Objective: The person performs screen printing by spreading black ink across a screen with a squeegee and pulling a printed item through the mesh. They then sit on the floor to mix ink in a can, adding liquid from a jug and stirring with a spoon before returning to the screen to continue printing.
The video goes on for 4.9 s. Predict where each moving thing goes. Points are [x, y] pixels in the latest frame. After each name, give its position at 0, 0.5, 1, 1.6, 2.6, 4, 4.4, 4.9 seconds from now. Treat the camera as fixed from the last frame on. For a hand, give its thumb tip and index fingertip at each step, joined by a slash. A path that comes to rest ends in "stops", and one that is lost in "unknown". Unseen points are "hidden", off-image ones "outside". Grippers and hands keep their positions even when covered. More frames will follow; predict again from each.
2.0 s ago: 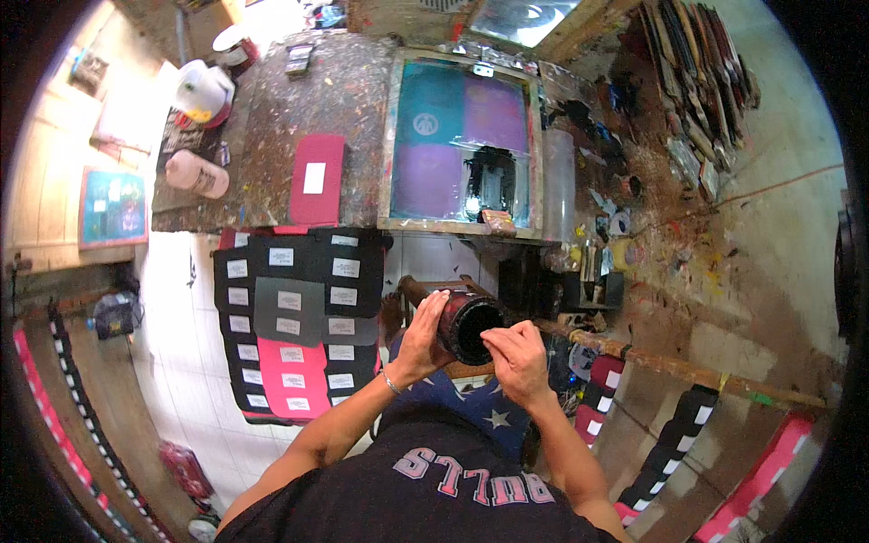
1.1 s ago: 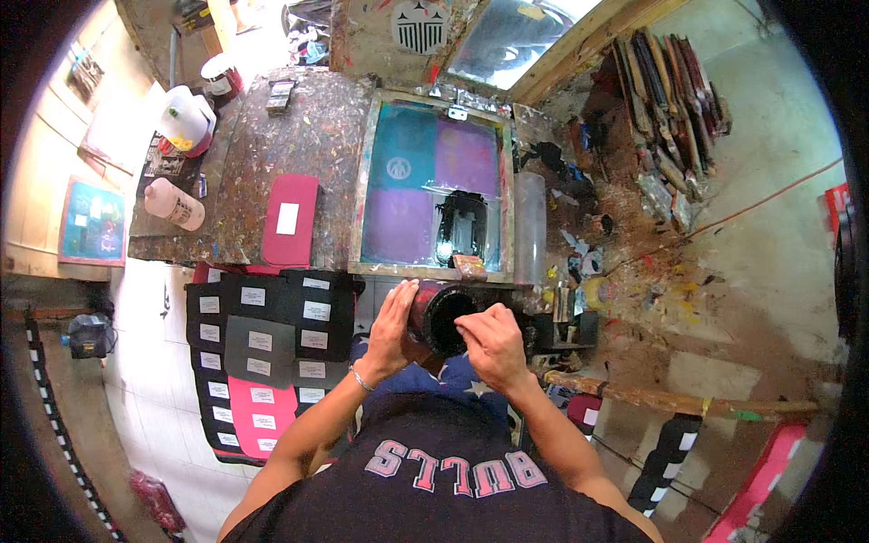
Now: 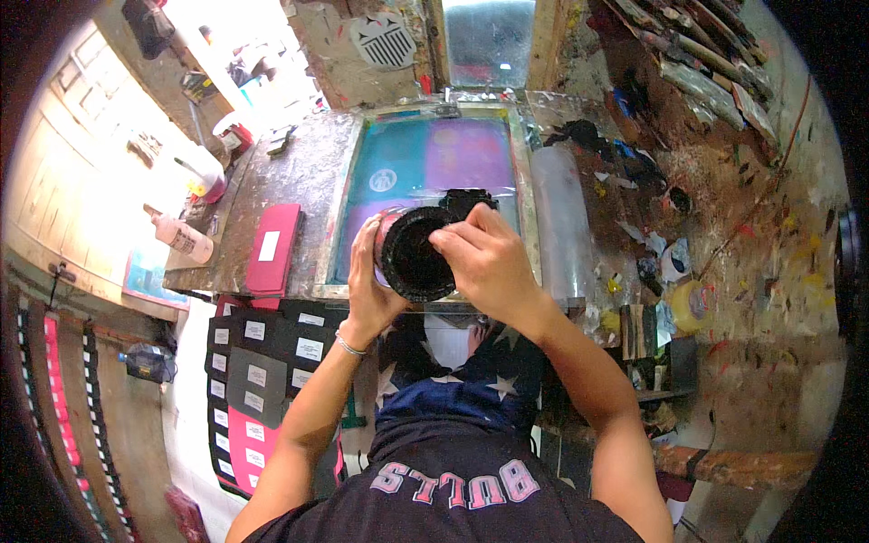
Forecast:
black and red ink can: [414, 252] [421, 256] [418, 231] [412, 230] [415, 237] [404, 255] [405, 252] [426, 217]
ink-covered spoon: hidden hidden hidden hidden hidden hidden [418, 245] [452, 211]
left hand: [422, 275]/[378, 219] [424, 284]/[383, 230] [419, 268]/[380, 210] [415, 265]/[375, 212] [418, 271]/[380, 217] [422, 273]/[362, 234] [419, 268]/[362, 231] [426, 254]/[382, 200]
right hand: [443, 255]/[438, 246] [445, 254]/[442, 245] [440, 219]/[439, 212] [434, 216]/[432, 211] [435, 222]/[434, 218] [423, 264]/[408, 253] [428, 250]/[421, 237] [457, 199]/[454, 201]

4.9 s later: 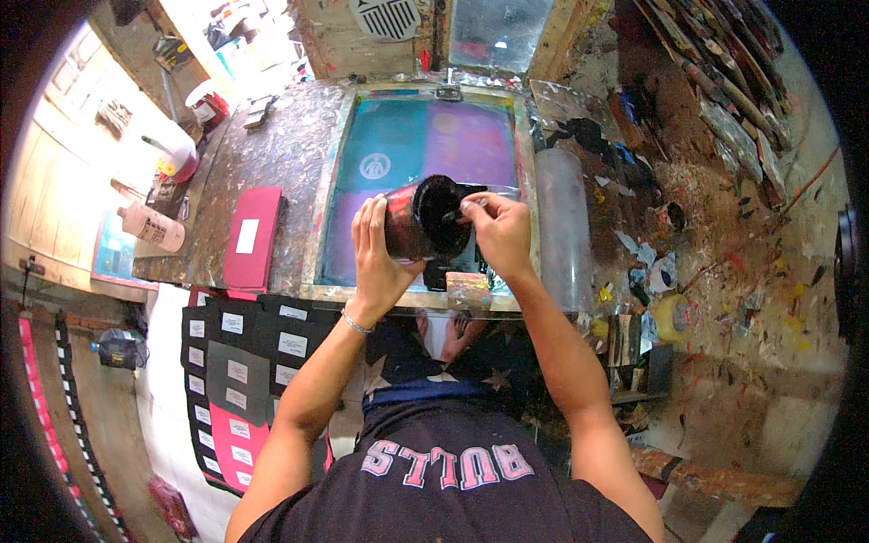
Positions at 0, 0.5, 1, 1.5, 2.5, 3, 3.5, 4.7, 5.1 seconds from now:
black and red ink can: [426, 219] [411, 191] [404, 189] [402, 191] [434, 190] [426, 181] [275, 133] [290, 143] [290, 143]
ink-covered spoon: [456, 214] [489, 167] [492, 165] [491, 160] [483, 160] [413, 146] hidden hidden hidden
small wooden squeegee: [467, 289] [467, 289] [467, 289] [467, 289] [467, 289] [467, 289] [463, 292] [461, 274] [465, 195]
wooden printing screen with teal and purple mesh: [424, 176] [424, 176] [424, 176] [424, 176] [424, 176] [424, 176] [424, 176] [425, 195] [425, 193]
left hand: [422, 256]/[381, 199] [408, 227]/[377, 171] [403, 223]/[368, 168] [403, 224]/[367, 173] [432, 226]/[399, 168] [432, 225]/[398, 168] [304, 143]/[268, 138] [407, 319]/[404, 292] [407, 316]/[402, 294]
right hand: [463, 202]/[458, 203] [539, 151]/[533, 151] [537, 151]/[533, 150] [539, 147]/[534, 146] [528, 135]/[523, 137] [417, 122]/[413, 107] [468, 322]/[464, 277] [473, 280]/[465, 270] [478, 195]/[468, 187]

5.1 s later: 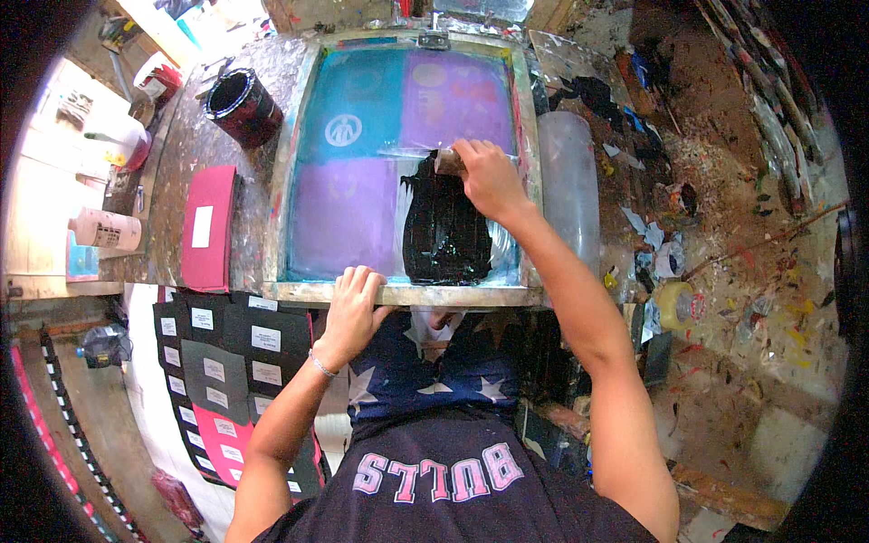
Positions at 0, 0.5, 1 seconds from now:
small wooden squeegee: [454, 162] [449, 266] hidden
wooden printing screen with teal and purple mesh: [405, 160] [404, 158] [391, 48]
left hand: [388, 306]/[381, 282] [389, 306]/[382, 283] [397, 216]/[382, 196]
right hand: [469, 162]/[458, 152] [463, 282]/[453, 259] outside/[546, 51]

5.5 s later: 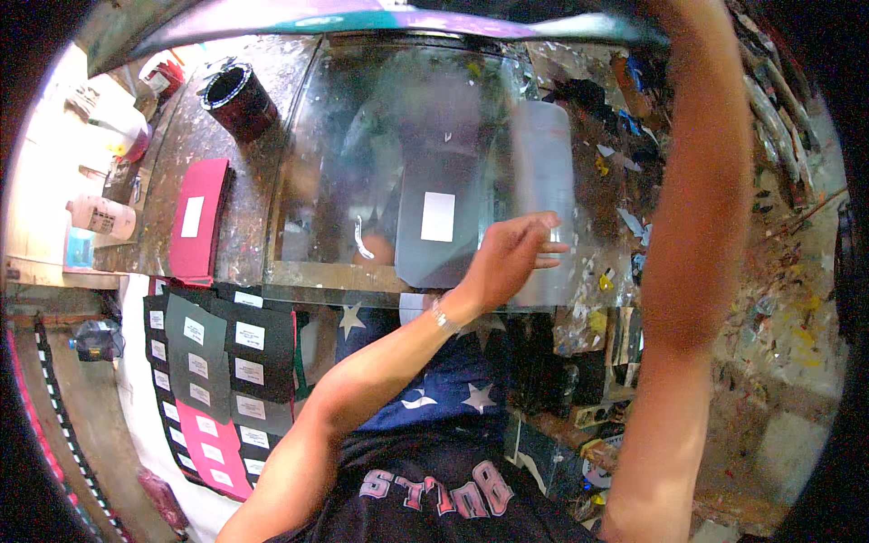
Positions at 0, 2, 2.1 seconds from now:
wooden printing screen with teal and purple mesh: [394, 19] [371, 140] [364, 98]
translucent plastic sheet: [543, 193] hidden [527, 271]
left hand: [533, 238]/[512, 198] [332, 248]/[300, 210] [347, 222]/[317, 185]
right hand: outside [417, 223]/[469, 189] [426, 86]/[500, 65]

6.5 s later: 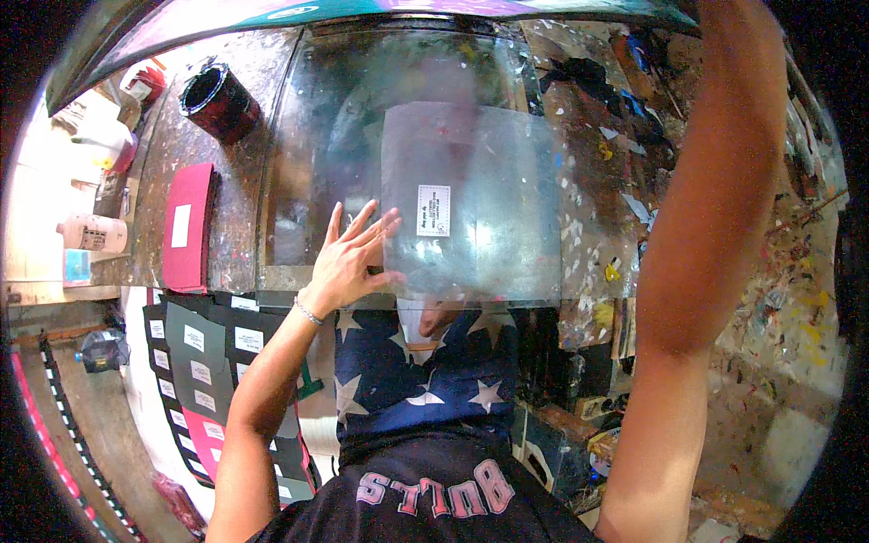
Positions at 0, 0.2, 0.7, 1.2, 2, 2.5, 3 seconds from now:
small wooden squeegee: hidden hidden hidden hidden [430, 256] [438, 231] [436, 177]
wooden printing screen with teal and purple mesh: hidden hidden hidden [369, 3] [382, 151] stops
translucent plastic sheet: [470, 204] [469, 204] [469, 204] [473, 204] [548, 204] stops

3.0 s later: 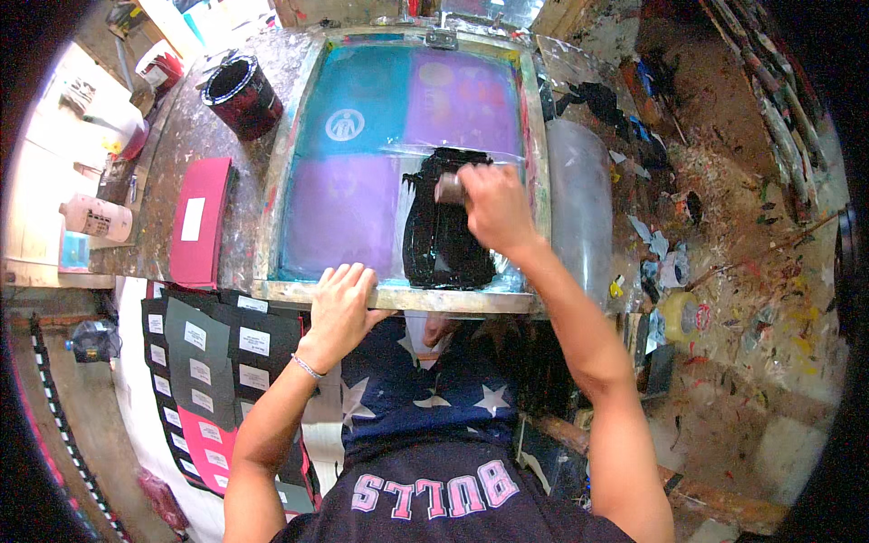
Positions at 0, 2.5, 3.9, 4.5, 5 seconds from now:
small wooden squeegee: [456, 190] hidden hidden [462, 278] [453, 268]
wooden printing screen with teal and purple mesh: [405, 160] outside [435, 28] [409, 155] [404, 160]
translucent plastic sheet: [581, 210] hidden [503, 222] [626, 225] [626, 225]
left hand: [385, 313]/[370, 285] [301, 435]/[305, 433] [479, 266]/[480, 221] [366, 303]/[355, 274] [376, 312]/[365, 284]
right hand: [472, 194]/[464, 183] outside outside [456, 303]/[467, 263] [472, 263]/[461, 249]

